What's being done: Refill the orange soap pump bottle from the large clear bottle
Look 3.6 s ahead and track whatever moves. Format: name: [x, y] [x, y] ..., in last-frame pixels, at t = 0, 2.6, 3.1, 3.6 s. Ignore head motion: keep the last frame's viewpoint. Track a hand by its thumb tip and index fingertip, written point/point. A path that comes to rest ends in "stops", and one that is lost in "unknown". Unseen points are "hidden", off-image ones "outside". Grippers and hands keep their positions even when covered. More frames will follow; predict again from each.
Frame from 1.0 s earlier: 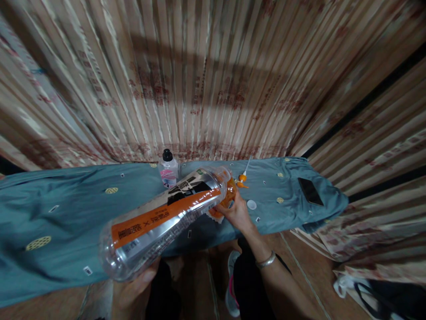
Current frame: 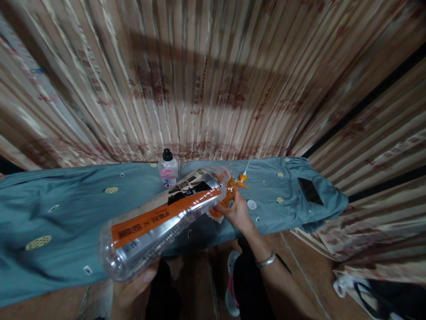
left hand: [156, 254]/[138, 235] [158, 259]/[136, 234] [159, 257]/[134, 226] [158, 258]/[133, 230]

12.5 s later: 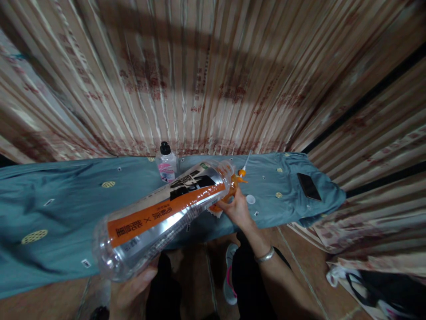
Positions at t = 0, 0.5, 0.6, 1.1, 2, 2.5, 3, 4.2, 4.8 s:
large clear bottle with orange label: [164, 217] [164, 217] [164, 216] [168, 213] [170, 209] [171, 207] [171, 203] [175, 203] [176, 206]
left hand: [151, 257]/[131, 227] [150, 258]/[129, 226] [152, 254]/[134, 228] [158, 254]/[144, 241] [156, 253]/[146, 224] [155, 250]/[146, 224] [156, 243]/[142, 215] [162, 240]/[160, 243] [166, 238]/[159, 249]

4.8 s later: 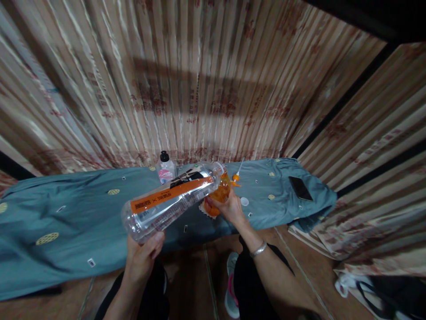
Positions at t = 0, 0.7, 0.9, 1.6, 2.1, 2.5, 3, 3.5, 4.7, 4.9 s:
left hand: [164, 225]/[158, 239] [160, 222]/[158, 224] [160, 224]/[156, 229] [160, 223]/[156, 228] [162, 225]/[154, 233] [166, 225]/[154, 227] [169, 225]/[156, 213] [165, 226]/[157, 211] [164, 226]/[152, 207] [170, 231]/[160, 212]

